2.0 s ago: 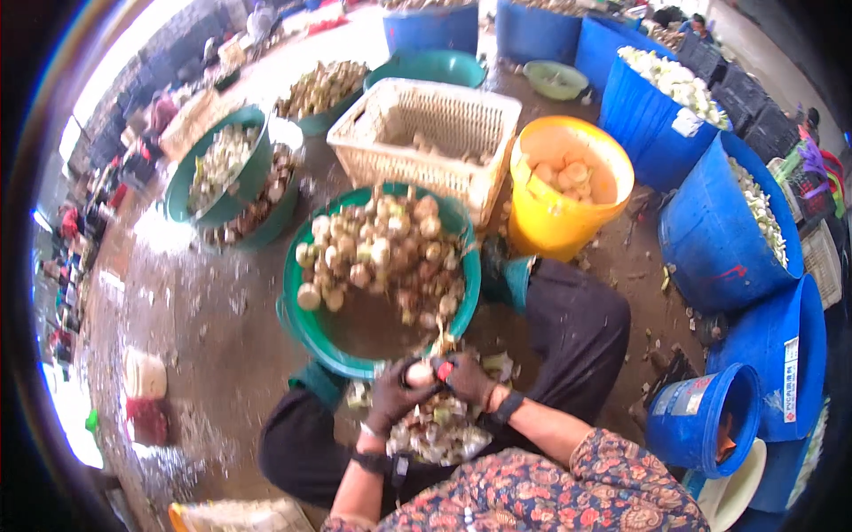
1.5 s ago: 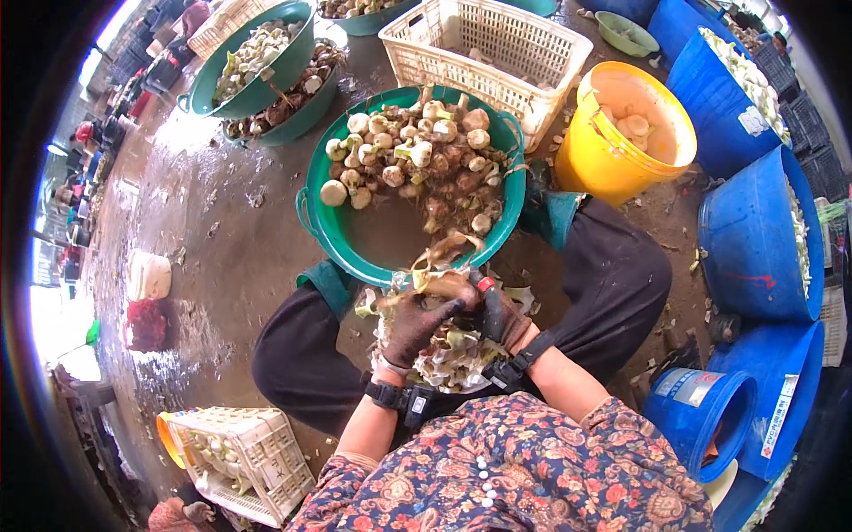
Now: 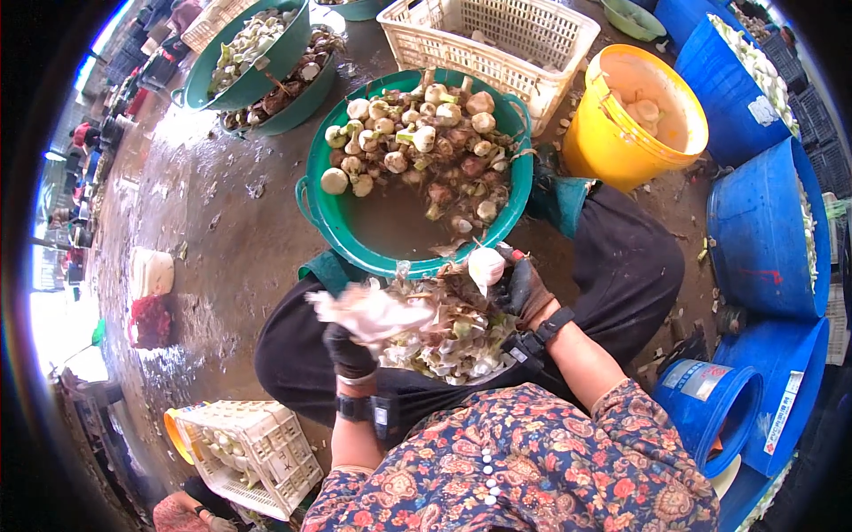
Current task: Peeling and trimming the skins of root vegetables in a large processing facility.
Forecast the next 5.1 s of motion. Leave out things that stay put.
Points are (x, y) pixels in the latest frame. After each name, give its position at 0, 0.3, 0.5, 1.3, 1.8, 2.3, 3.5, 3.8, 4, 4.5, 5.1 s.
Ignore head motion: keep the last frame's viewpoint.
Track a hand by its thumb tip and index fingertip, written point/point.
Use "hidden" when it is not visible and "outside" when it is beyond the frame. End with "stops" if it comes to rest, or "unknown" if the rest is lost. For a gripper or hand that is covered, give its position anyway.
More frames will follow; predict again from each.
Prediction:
small knife with red band: (513, 254) (492, 265) (490, 262) (572, 148) (475, 245) (459, 282) (478, 277) (477, 306) (456, 319) (507, 252) (480, 276)
garlic bulb: (486, 267) (464, 277) (453, 266) (511, 53) hidden hidden hidden hidden hidden hidden hidden
garlic bulb: hidden hidden hidden hidden (447, 251) (442, 284) (451, 287) (441, 289) (435, 290) (478, 268) (442, 276)
left hand: (351, 313)/(361, 289) (402, 300)/(385, 277) (448, 268)/(453, 254) (433, 217)/(419, 221) (461, 272)/(453, 242) (459, 304)/(443, 271) (428, 279)/(430, 276) (419, 288)/(424, 276) (410, 282)/(419, 276) (438, 332)/(439, 311) (447, 287)/(434, 260)
right hand: (505, 246)/(487, 247) (485, 257)/(468, 260) (484, 253)/(469, 256) (556, 133)/(526, 130) (459, 234)/(438, 246) (454, 275)/(464, 277) (463, 264)/(444, 264) (457, 311)/(441, 267) (456, 307)/(441, 285) (503, 241)/(488, 244) (465, 268)/(459, 276)

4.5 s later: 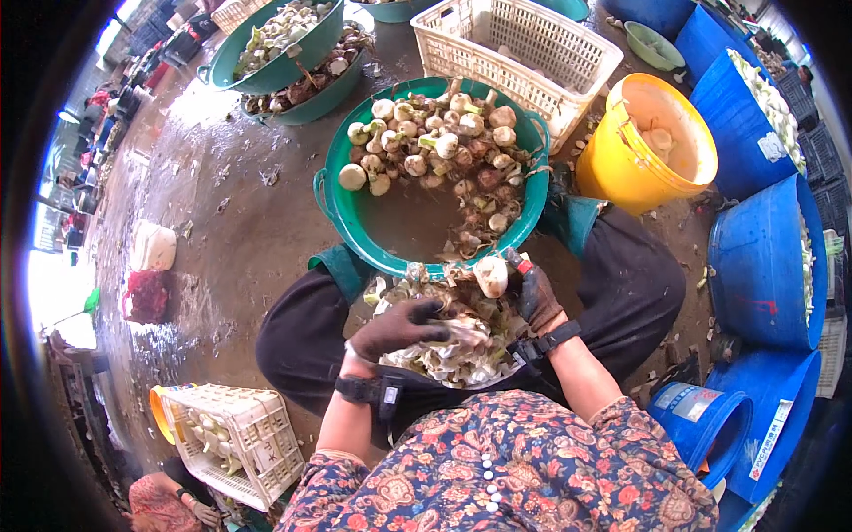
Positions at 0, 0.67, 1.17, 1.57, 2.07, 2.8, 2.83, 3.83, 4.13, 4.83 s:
small knife with red band: (520, 263) (494, 283) (495, 273) (498, 276) (521, 248) (538, 248) (550, 232) (508, 262) (502, 282) (478, 301)
garlic bulb: (491, 275) (457, 280) (470, 292) (469, 287) (491, 255) (511, 251) (519, 230) hidden hidden hidden
garlic bulb: hidden hidden hidden hidden hidden hidden hidden (469, 262) (480, 288) (454, 301)
left hand: (448, 334)/(449, 313) (461, 290)/(449, 263) (453, 287)/(469, 277) (452, 287)/(457, 266) (463, 322)/(462, 301) (462, 278)/(443, 272) (454, 273)/(435, 266) (489, 272)/(472, 249) (486, 295)/(476, 281) (471, 317)/(456, 288)
right hand: (518, 252)/(503, 253) (480, 274)/(473, 281) (483, 265)/(474, 264) (481, 266)/(465, 265) (512, 234)/(487, 242) (538, 234)/(509, 233) (557, 220)/(526, 216) (498, 247)/(476, 261) (493, 268)/(485, 279) (471, 289)/(468, 293)

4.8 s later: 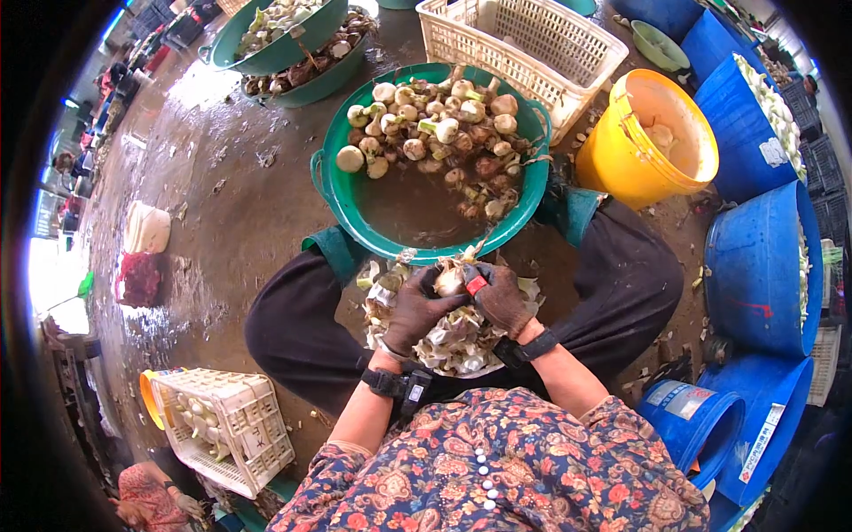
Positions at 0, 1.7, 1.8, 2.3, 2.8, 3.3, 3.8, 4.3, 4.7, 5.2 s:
small knife with red band: (474, 282) (515, 254) (514, 251) (541, 208) (495, 239) (501, 262) (490, 271) (469, 308) (493, 269) (526, 255)
garlic bulb: (450, 281) (489, 244) (490, 244) (503, 203) hidden hidden hidden hidden hidden hidden
garlic bulb: hidden hidden hidden hidden (472, 237) (469, 258) (466, 273) (449, 284) (458, 278) (498, 256)
left hand: (466, 297)/(451, 267) (401, 294)/(405, 283) (430, 307)/(429, 297) (465, 225)/(453, 213) (484, 247)/(475, 225) (462, 263)/(467, 252) (467, 281)/(465, 273) (426, 262)/(436, 258) (430, 284)/(428, 262) (427, 296)/(422, 288)
right hand: (467, 269)/(463, 274) (503, 248)/(489, 254) (506, 240)/(491, 248) (533, 203)/(524, 193) (490, 227)/(492, 242) (491, 251)/(476, 258) (481, 259)/(474, 275) (468, 297)/(464, 266) (481, 261)/(468, 260) (515, 246)/(497, 239)

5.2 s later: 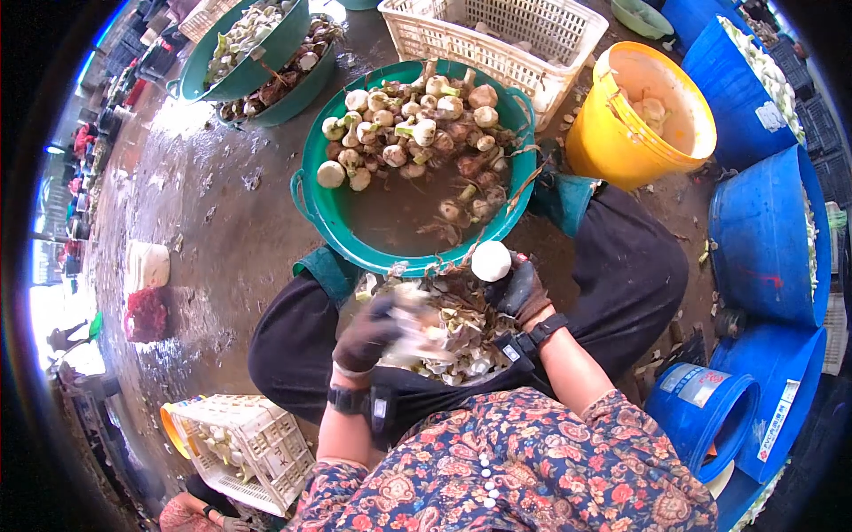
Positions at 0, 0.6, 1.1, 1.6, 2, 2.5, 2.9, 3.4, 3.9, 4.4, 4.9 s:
small knife with red band: (519, 258) (518, 228) (477, 263) (495, 269) (482, 285) (469, 307) (490, 256) (539, 233) (543, 216) (489, 253) (475, 283)
garlic bulb: (491, 261) (640, 78) hidden hidden hidden hidden hidden hidden hidden hidden hidden
garlic bulb: hidden (462, 216) (454, 264) (462, 280) (463, 304) (446, 306) (453, 274) (506, 243) hidden hidden hidden
garlic bulb: hidden hidden hidden hidden hidden hidden hidden hidden hidden (461, 259) (447, 288)
left hand: (417, 322)/(412, 313) (468, 228)/(456, 211) (465, 279)/(450, 246) (467, 295)/(445, 259) (448, 291)/(450, 283) (435, 288)/(446, 281) (420, 334)/(425, 320) (446, 279)/(429, 269) (494, 215)/(482, 208) (467, 282)/(450, 242) (441, 286)/(438, 277)
right hand: (507, 250)/(487, 245) (516, 211)/(500, 226) (471, 253)/(475, 259) (483, 262)/(466, 262) (461, 281)/(451, 280) (455, 301)/(452, 287) (477, 259)/(459, 258) (536, 220)/(512, 216) (540, 200)/(518, 212) (476, 243)/(458, 248) (460, 276)/(457, 281)

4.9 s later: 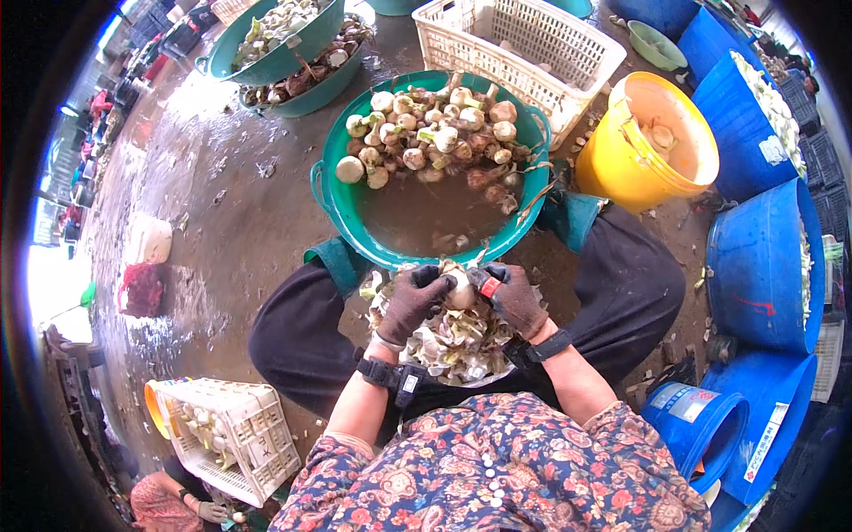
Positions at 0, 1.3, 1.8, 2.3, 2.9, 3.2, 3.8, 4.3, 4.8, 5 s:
small knife with red band: (486, 283) (493, 285) (483, 307) (509, 263) (510, 266) (500, 277) (513, 267) (514, 274) (563, 227) (538, 244)
garlic bulb: (458, 286) (461, 281) (453, 286) (488, 263) (488, 276) (469, 281) (485, 273) (495, 283) hidden hidden
left hand: (453, 282)/(450, 275) (466, 299)/(462, 284) (439, 284)/(444, 278) (448, 320)/(458, 308) (449, 304)/(457, 300) (450, 305)/(440, 295) (431, 332)/(424, 325) (455, 276)/(457, 277) (498, 219)/(500, 198) (501, 220)/(501, 210)
right hand: (472, 275)/(468, 280) (482, 273)/(467, 279) (466, 304)/(457, 275) (501, 255)/(489, 259) (495, 264)/(484, 270) (487, 269)/(483, 267) (512, 264)/(495, 261) (506, 267)/(499, 274) (560, 204)/(536, 215) (533, 229)/(520, 240)

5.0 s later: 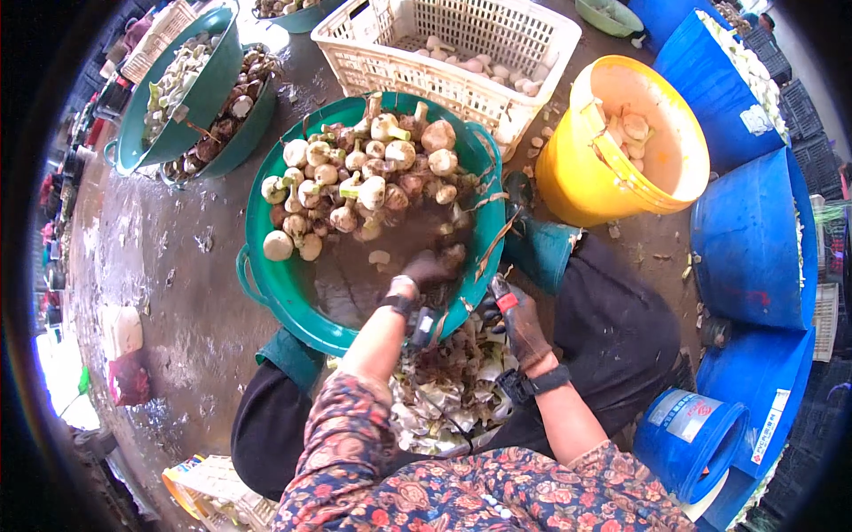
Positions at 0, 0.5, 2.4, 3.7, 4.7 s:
small knife with red band: (505, 298) (446, 341) (425, 403) (526, 298) (431, 351)
garlic bulb: (453, 257) (423, 345) (392, 376) (477, 278) hidden
left hand: (459, 264)/(457, 248) (444, 363)/(426, 331) (371, 370)/(394, 359) (416, 357)/(413, 347) (431, 384)/(408, 351)
right hand: (495, 283)/(483, 295) (439, 335)/(448, 329) (426, 389)/(417, 371) (509, 294)/(487, 285) (421, 351)/(432, 341)

